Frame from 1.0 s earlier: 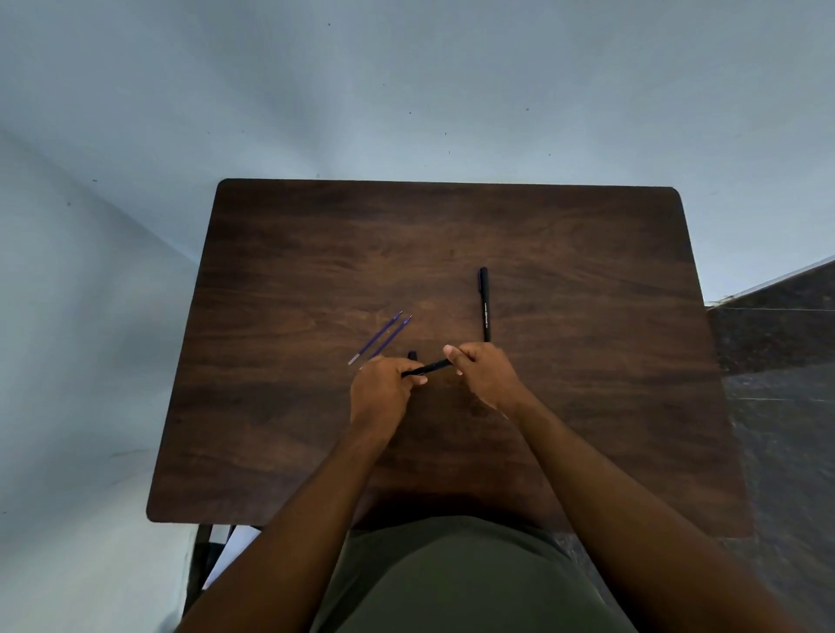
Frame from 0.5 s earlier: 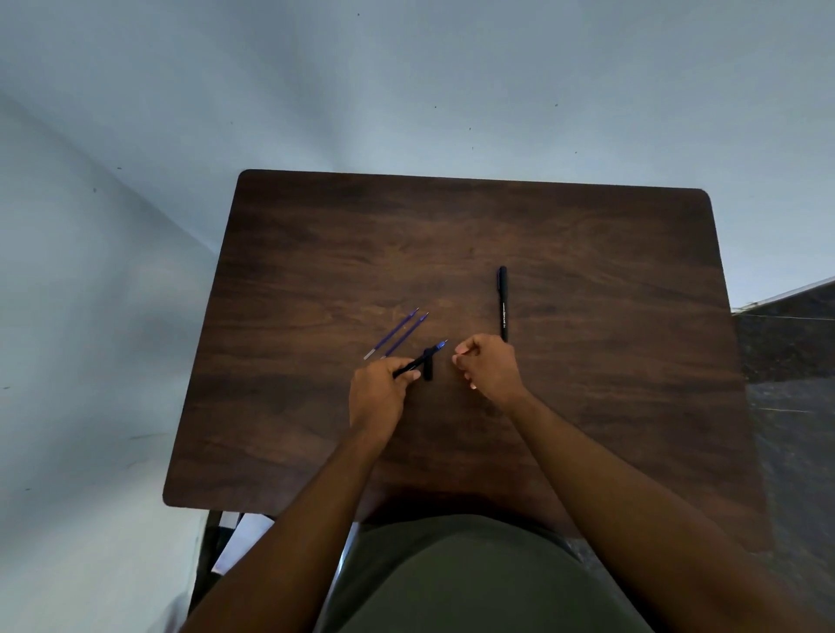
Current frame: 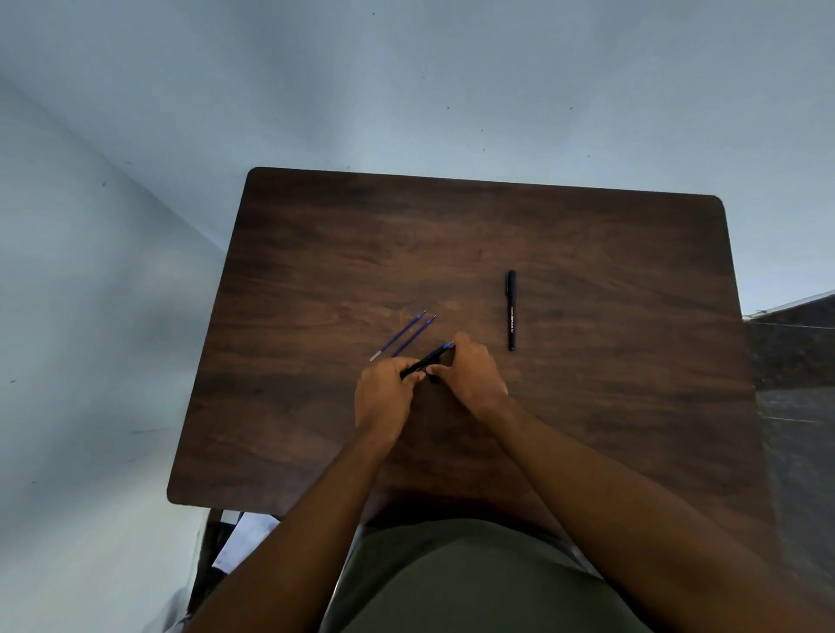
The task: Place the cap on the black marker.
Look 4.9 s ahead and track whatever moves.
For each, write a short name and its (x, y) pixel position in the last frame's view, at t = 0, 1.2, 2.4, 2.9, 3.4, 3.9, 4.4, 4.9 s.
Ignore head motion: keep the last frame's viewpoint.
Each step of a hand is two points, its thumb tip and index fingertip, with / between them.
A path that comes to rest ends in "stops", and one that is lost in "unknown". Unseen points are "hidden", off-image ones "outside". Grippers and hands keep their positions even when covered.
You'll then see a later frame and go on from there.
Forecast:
black marker: (414, 368) (431, 365) (443, 367) (446, 368) (461, 366) (473, 375) (488, 357) (499, 302)
black marker cap: (433, 375) (479, 341) (471, 351) (473, 351) (475, 337) (471, 334) (485, 313) (501, 279)
left hand: (422, 373)/(422, 360) (434, 371)/(434, 358) (448, 374)/(442, 359) (452, 376)/(445, 364) (475, 369)/(465, 374) (471, 361)/(472, 360) (472, 340)/(478, 338) (468, 323)/(471, 324)
right hand: (434, 367)/(449, 352) (487, 335)/(491, 331) (481, 340)/(482, 344) (480, 339)/(483, 344) (466, 342)/(475, 333) (474, 345)/(469, 344) (485, 340)/(479, 340) (500, 306)/(499, 315)

